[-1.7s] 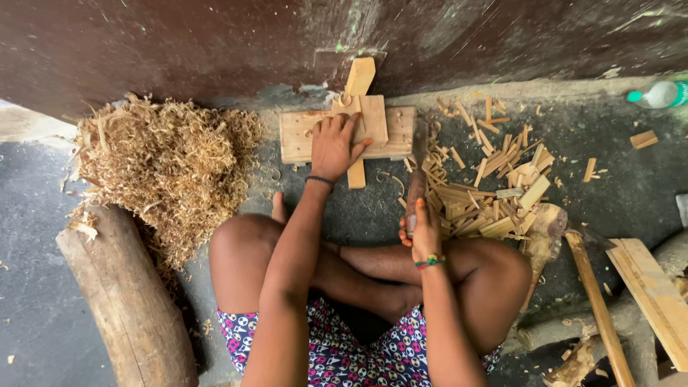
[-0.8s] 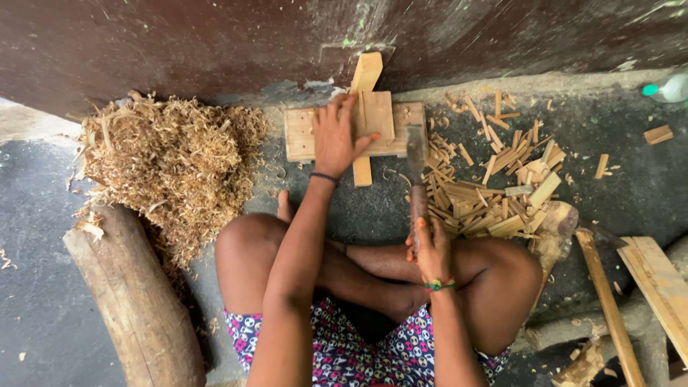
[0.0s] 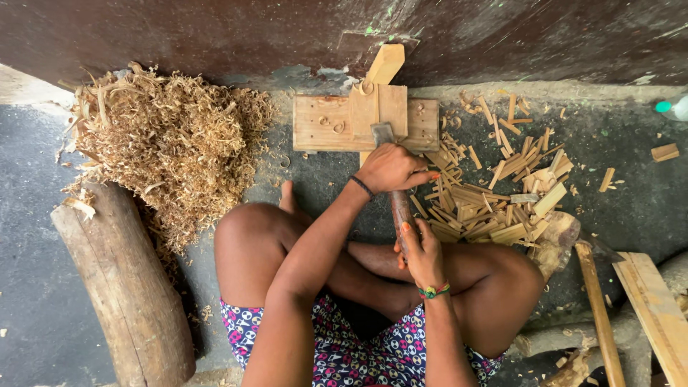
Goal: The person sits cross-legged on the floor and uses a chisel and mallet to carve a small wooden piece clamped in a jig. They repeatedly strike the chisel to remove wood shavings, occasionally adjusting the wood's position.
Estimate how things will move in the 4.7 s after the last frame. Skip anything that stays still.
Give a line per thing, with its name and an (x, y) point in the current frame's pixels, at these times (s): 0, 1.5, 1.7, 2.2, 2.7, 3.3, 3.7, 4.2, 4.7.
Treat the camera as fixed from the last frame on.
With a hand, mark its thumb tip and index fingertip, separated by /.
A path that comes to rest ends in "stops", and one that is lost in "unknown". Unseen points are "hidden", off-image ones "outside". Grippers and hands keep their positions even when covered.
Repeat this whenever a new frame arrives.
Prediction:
wide chisel with wooden handle: (397, 189) (383, 166) (384, 161) (380, 152) (407, 170) (399, 193) (398, 191) (398, 189) (389, 185)
left hand: (433, 179)/(416, 174) (423, 151)/(401, 153) (423, 146)/(395, 146) (422, 138)/(402, 135) (444, 157)/(434, 152) (438, 179)/(425, 175) (433, 174)/(420, 172) (433, 171)/(417, 172) (426, 167)/(412, 168)
right hand: (406, 225)/(401, 231) (383, 198)/(385, 206) (381, 192)/(384, 199) (377, 184)/(378, 192) (409, 206)/(404, 214) (411, 226)/(405, 236) (411, 223)/(403, 232) (409, 222)/(402, 231) (396, 219)/(396, 229)

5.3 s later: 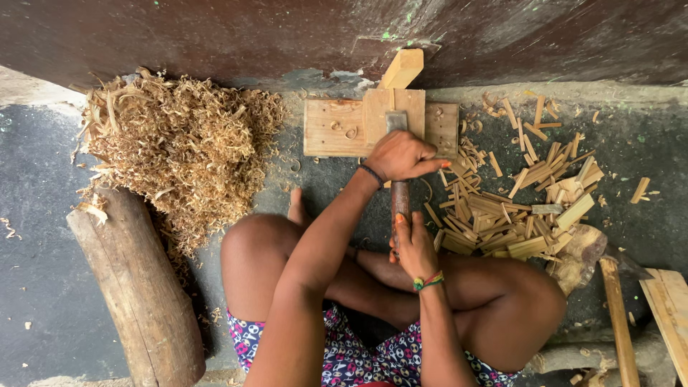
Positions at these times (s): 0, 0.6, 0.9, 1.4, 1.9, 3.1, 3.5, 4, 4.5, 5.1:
wide chisel with wooden handle: (399, 180) (397, 161) (409, 165) (444, 189) (435, 190) (428, 208) (419, 206) (418, 205) (415, 203) (407, 200)
thin wooden strip: (392, 102) (392, 102) (392, 102) (392, 102) (403, 114) hidden (405, 111) stops
left hand: (443, 167)/(415, 166) (445, 147)/(417, 145) (432, 148)/(418, 144) (397, 145)/(389, 114) (400, 148)/(396, 128) (434, 171)/(425, 118) (458, 193)/(442, 186) (456, 189)/(439, 183) (452, 181)/(437, 178) (446, 179)/(429, 174)
right hand: (399, 217)/(400, 226) (397, 197)/(394, 207) (413, 200)/(401, 211) (441, 219)/(433, 228) (434, 219)/(428, 227) (430, 243)/(424, 251) (426, 244)/(418, 256) (426, 242)/(420, 253) (421, 238)/(417, 248) (405, 233)/(406, 243)

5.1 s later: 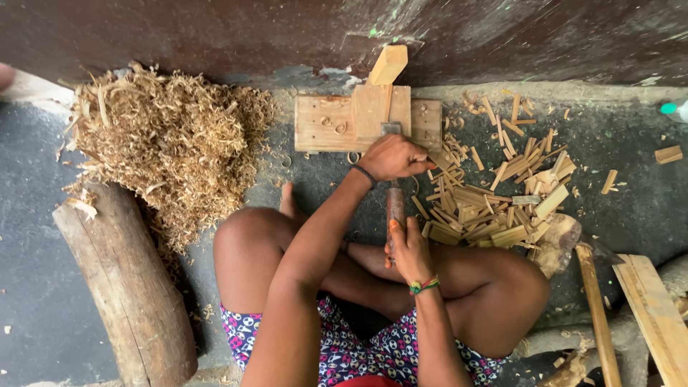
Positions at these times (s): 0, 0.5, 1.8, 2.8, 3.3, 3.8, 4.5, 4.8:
wide chisel with wooden handle: (394, 188) (395, 179) (405, 159) (419, 170) (429, 181) (434, 192) (403, 191) (403, 190)
left hand: (431, 166)/(415, 163) (430, 158)/(407, 154) (428, 144)/(416, 131) (387, 115)/(372, 118) (384, 101)/(361, 91) (454, 186)/(447, 162) (440, 178)/(428, 175) (440, 174)/(425, 173)
right hand: (393, 220)/(394, 230) (392, 212)/(393, 221) (408, 190)/(401, 201) (421, 197)/(420, 210) (427, 211)/(444, 213) (436, 222)/(432, 230) (413, 225)/(410, 233) (412, 224)/(410, 235)

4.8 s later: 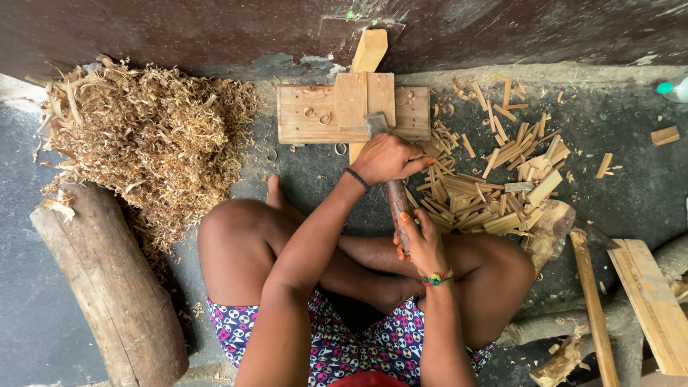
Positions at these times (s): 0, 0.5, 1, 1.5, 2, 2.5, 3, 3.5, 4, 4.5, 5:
wide chisel with wooden handle: (392, 181) (387, 178) (383, 165) (380, 158) (380, 149) (381, 150) (391, 171) (384, 158) (379, 148) (404, 150) (399, 174)
left hand: (428, 163)/(414, 162) (425, 158)/(403, 159) (421, 147)/(398, 147) (421, 143)/(396, 141) (423, 132)/(395, 129) (418, 126)/(403, 125) (430, 156)/(423, 149) (417, 136)/(393, 142) (414, 126)/(394, 127) (393, 128)/(378, 116) (374, 130)/(363, 100)
right hand: (403, 215)/(401, 226) (390, 211)/(392, 220) (384, 198)/(387, 209) (380, 193)/(382, 202) (377, 177)/(378, 188) (387, 175)/(381, 186) (398, 196)/(399, 207) (387, 185)/(388, 196) (375, 175)/(376, 185) (406, 182)/(400, 194) (392, 207)/(397, 211)

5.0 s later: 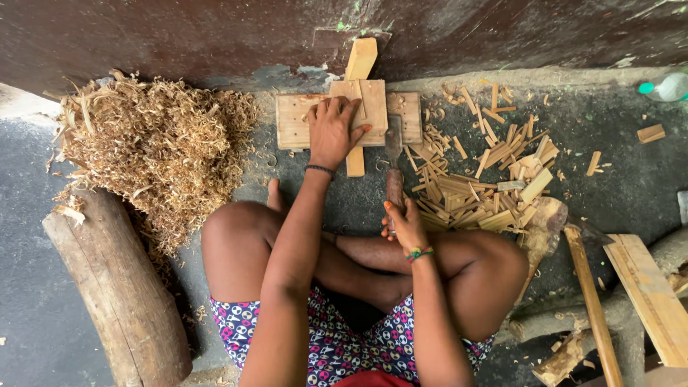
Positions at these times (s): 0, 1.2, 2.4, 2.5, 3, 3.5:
wide chisel with wooden handle: (393, 172) (386, 174) (374, 157) (372, 157) (370, 140) (447, 143)
left hand: (368, 128)/(357, 99) (422, 158)/(409, 153) (404, 137)/(391, 137) (404, 136)/(387, 138) (404, 124)/(384, 124) (372, 114)/(343, 85)
right hand: (388, 204)/(393, 207) (390, 217)/(401, 191) (376, 196)/(386, 171) (375, 193)/(385, 169) (369, 180)/(382, 158) (436, 185)/(455, 167)

